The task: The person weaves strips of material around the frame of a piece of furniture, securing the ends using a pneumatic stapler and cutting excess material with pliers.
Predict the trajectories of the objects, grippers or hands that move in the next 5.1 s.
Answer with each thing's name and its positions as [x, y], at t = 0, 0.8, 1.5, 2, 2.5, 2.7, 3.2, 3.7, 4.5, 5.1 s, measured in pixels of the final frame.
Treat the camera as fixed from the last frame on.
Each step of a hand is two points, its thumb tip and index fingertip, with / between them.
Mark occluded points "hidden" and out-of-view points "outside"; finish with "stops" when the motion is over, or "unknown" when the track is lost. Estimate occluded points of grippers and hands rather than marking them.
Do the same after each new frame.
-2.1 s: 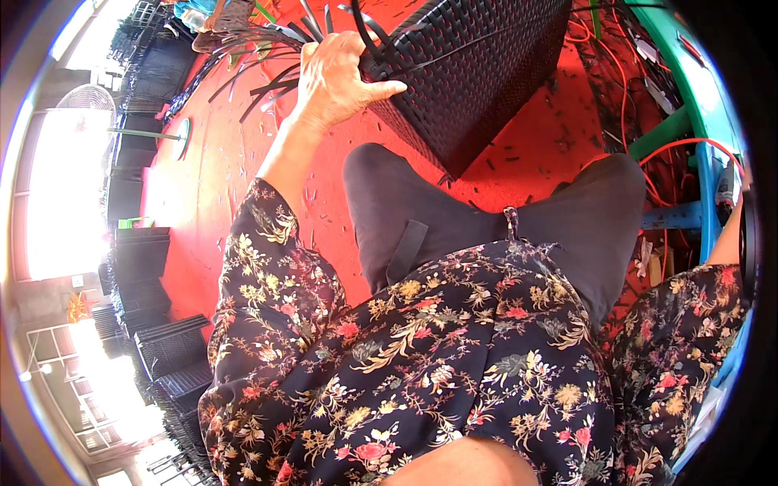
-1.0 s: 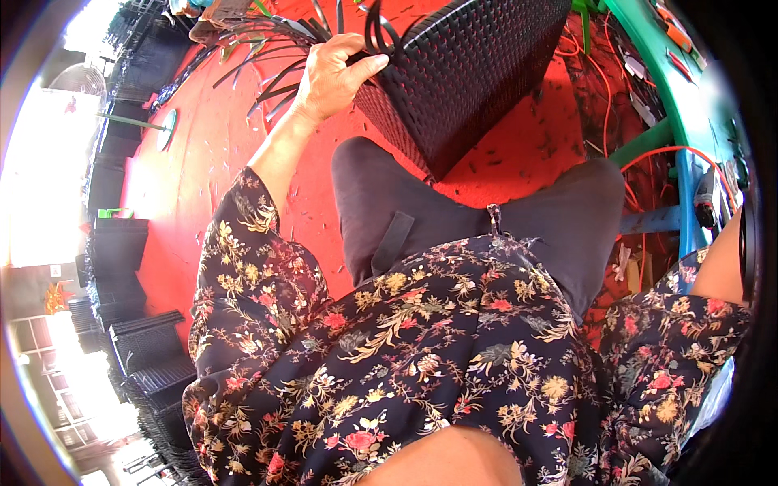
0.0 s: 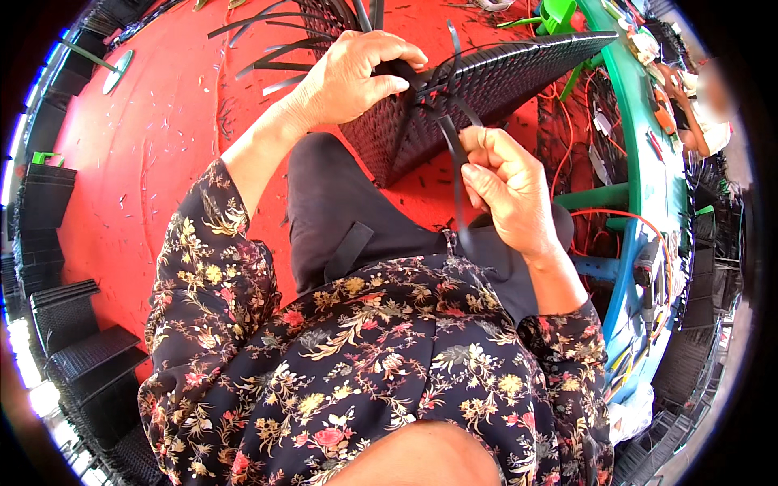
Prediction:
black woven rattan furniture piece: [438, 103] [433, 110] [424, 115] [435, 110] [431, 119] [426, 117] [420, 117] [426, 116] [427, 113] [443, 126]
long black plastic weaving strip: [472, 258] [474, 269] [470, 264] [463, 256] [470, 238] [464, 239] [464, 238] [440, 259] [439, 258] [502, 247]
left hand: [399, 80]/[421, 60] [400, 81]/[422, 62] [405, 87]/[427, 64] [398, 80]/[424, 59] [398, 82]/[421, 55] [407, 89]/[422, 53] [417, 93]/[418, 55] [419, 97]/[419, 55] [421, 99]/[421, 55] [428, 104]/[455, 59]
right hand: [464, 168]/[457, 147] [446, 131]/[442, 115] [441, 137]/[445, 105] [437, 148]/[440, 133] [429, 92]/[425, 99] [425, 91]/[420, 95] [441, 89]/[434, 92] [465, 117]/[448, 116] [452, 139]/[452, 136] [479, 70]/[488, 85]

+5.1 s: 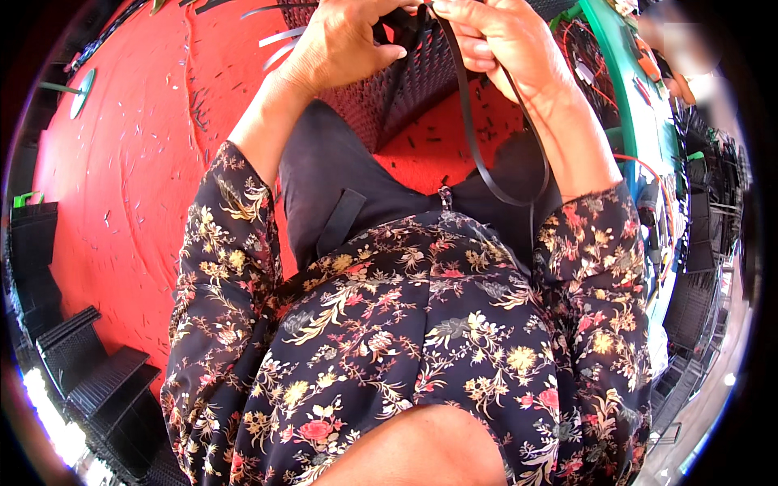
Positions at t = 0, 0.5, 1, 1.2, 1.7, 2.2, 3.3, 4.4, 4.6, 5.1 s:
black woven rattan furniture piece: [413, 70] [442, 77] [431, 62] [433, 53] [412, 52] [421, 53] [425, 50] [378, 55] stops
long black plastic weaving strip: [496, 191] [521, 177] [472, 182] [424, 185] [370, 211] [386, 205] [347, 211] [387, 181] [390, 185] [379, 185]
left hand: [394, 51]/[414, 0] [437, 32]/[436, 6] [397, 20]/[402, 18] [379, 19]/[383, 19] [344, 33]/[348, 27] [340, 35]/[336, 34] [313, 38]/[316, 31] [336, 53]/[349, 33] [346, 49]/[360, 35] [357, 46]/[369, 37]
right hand: [440, 4]/[452, 17] [460, 3]/[484, 22] [465, 58]/[484, 39] [454, 137]/[467, 113] [417, 168]/[413, 156] [415, 172]/[408, 146] [392, 127]/[385, 107] [414, 88]/[417, 77] [421, 89]/[421, 78] [416, 86]/[415, 70]

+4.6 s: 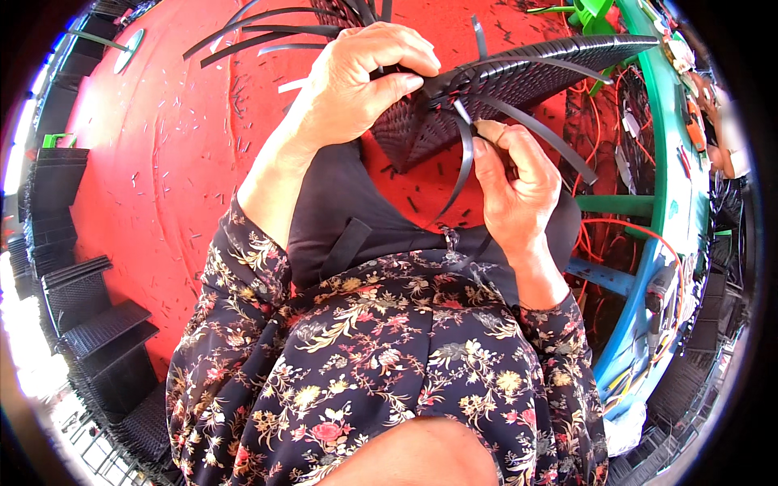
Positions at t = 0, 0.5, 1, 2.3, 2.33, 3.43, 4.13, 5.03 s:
black woven rattan furniture piece: [444, 100] [443, 104] [446, 102] [450, 110] [450, 110] [453, 112] [454, 107] [460, 116]
long black plastic weaving strip: [430, 224] [420, 221] [415, 229] [477, 238] [476, 238] [471, 232] [455, 219] [481, 243]
left hand: [417, 83]/[433, 73] [427, 83]/[441, 77] [423, 82]/[441, 76] [423, 98]/[444, 76] [422, 98]/[444, 76] [427, 97]/[450, 80] [420, 90]/[443, 76] [427, 97]/[461, 69]
right hand: [477, 140]/[480, 130] [473, 135]/[476, 121] [474, 137]/[477, 124] [501, 124]/[498, 106] [500, 125]/[497, 105] [490, 124]/[494, 119] [479, 121]/[485, 111] [487, 139]/[492, 134]

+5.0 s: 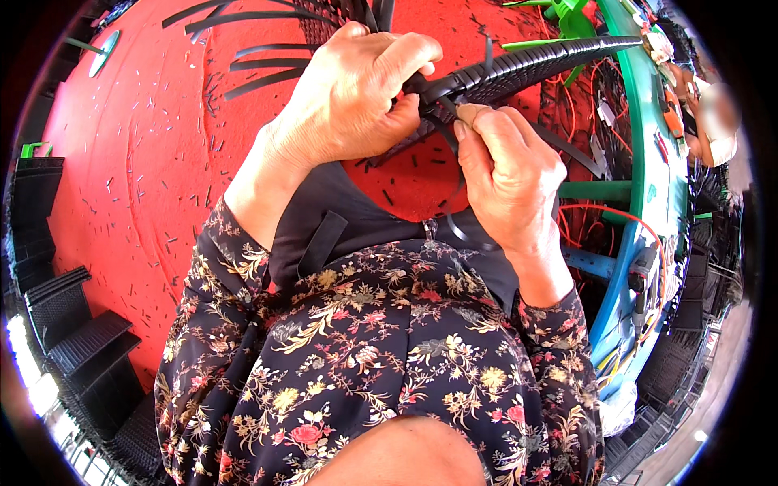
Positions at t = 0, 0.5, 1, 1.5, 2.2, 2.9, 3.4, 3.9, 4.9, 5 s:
black woven rattan furniture piece: [432, 103] [437, 105] [425, 99] [421, 94] [443, 102] [450, 104] [448, 93] [436, 99] [493, 81] [482, 74]
long black plastic weaving strip: [457, 232] [468, 230] [480, 236] [482, 226] [482, 227] [496, 223] [465, 245] [463, 238] [454, 212] [437, 216]
left hand: [397, 85]/[432, 55] [405, 88]/[441, 56] [398, 73]/[418, 44] [391, 69]/[409, 34] [424, 80]/[441, 47] [430, 75]/[450, 46] [411, 66]/[424, 49] [386, 79]/[402, 56] [373, 59]/[382, 46] [352, 60]/[361, 47]
right hand: [460, 126]/[465, 119] [462, 118]/[466, 112] [457, 78]/[452, 68] [443, 74]/[449, 69] [473, 101]/[477, 89] [484, 72]/[483, 60] [475, 129]/[476, 120] [428, 63]/[416, 74] [414, 73]/[416, 50] [390, 63]/[392, 47]

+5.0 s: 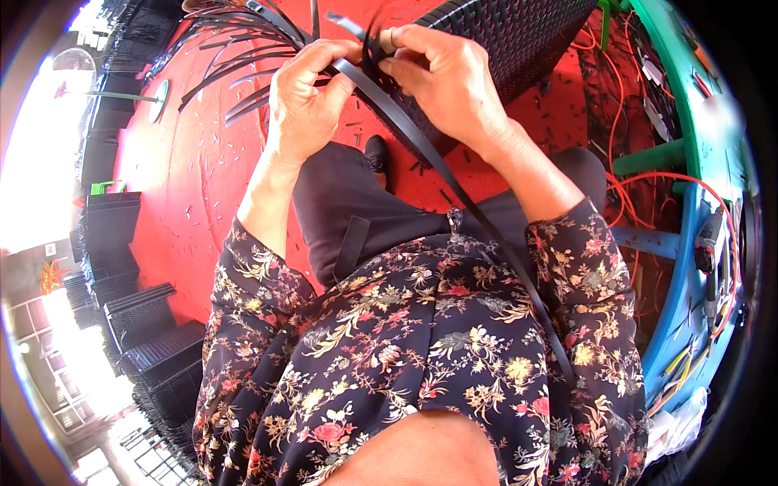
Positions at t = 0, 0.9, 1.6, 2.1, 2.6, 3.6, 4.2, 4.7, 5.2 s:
black woven rattan furniture piece: [484, 51] [467, 59] [472, 59] [466, 60] [443, 70] [421, 80] [439, 86] [447, 91] [456, 99]
long black plastic weaving strip: [477, 211] [489, 207] [467, 210] [431, 202] [315, 352] [316, 340] [360, 282] [327, 299] [326, 316]
left hand: [352, 74]/[355, 58] [387, 58]/[385, 51] [362, 58]/[368, 52] [340, 51]/[355, 50] [355, 77]/[352, 78] [338, 71]/[343, 71] [356, 54]/[355, 56] [350, 66]/[346, 71] [346, 81]/[356, 76]
right hand: [385, 66]/[382, 50] [411, 48]/[401, 31] [431, 94]/[426, 80] [402, 120]/[395, 94] [434, 55]/[428, 34] [403, 70]/[391, 37] [413, 73]/[403, 42] [408, 74]/[393, 42] [408, 77]/[389, 44]

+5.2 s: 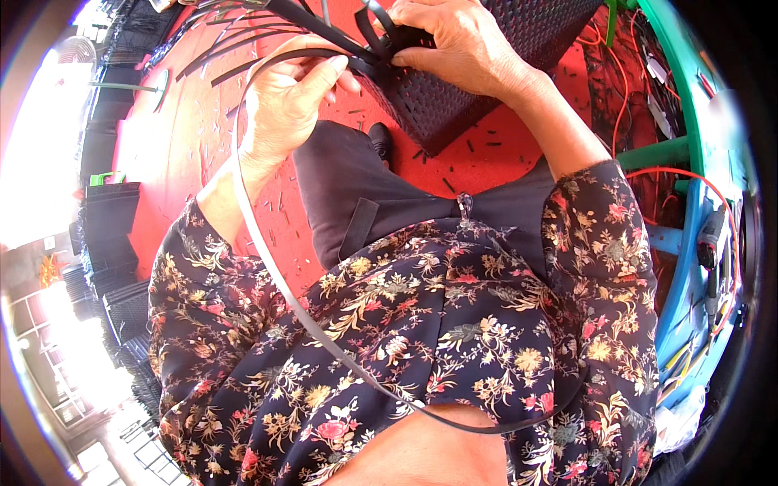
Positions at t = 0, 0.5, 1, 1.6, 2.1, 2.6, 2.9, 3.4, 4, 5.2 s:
black woven rattan furniture piece: [456, 87] [458, 91] [463, 91] [507, 40] [449, 77] [424, 62] [436, 66] [416, 77] [402, 83] [394, 88]
long black plastic weaving strip: [306, 321] [321, 298] [357, 272] [417, 253] [325, 280] [219, 230] [224, 212] [210, 275] [265, 167] [286, 125]
left hand: [340, 59]/[350, 55] [349, 67]/[370, 64] [347, 57]/[355, 59] [435, 123]/[452, 105] [393, 67]/[390, 47] [405, 57]/[389, 46] [426, 78]/[413, 45] [432, 166]/[431, 133] [443, 213]/[440, 193] [400, 271]/[383, 236]
right hand: [406, 60]/[389, 24] [413, 64]/[392, 35] [414, 64]/[393, 33] [397, 53]/[384, 32] [403, 45]/[406, 34] [401, 28]/[405, 23] [442, 38]/[447, 29] [458, 103]/[460, 72] [442, 95]/[424, 68] [438, 122]/[412, 112]

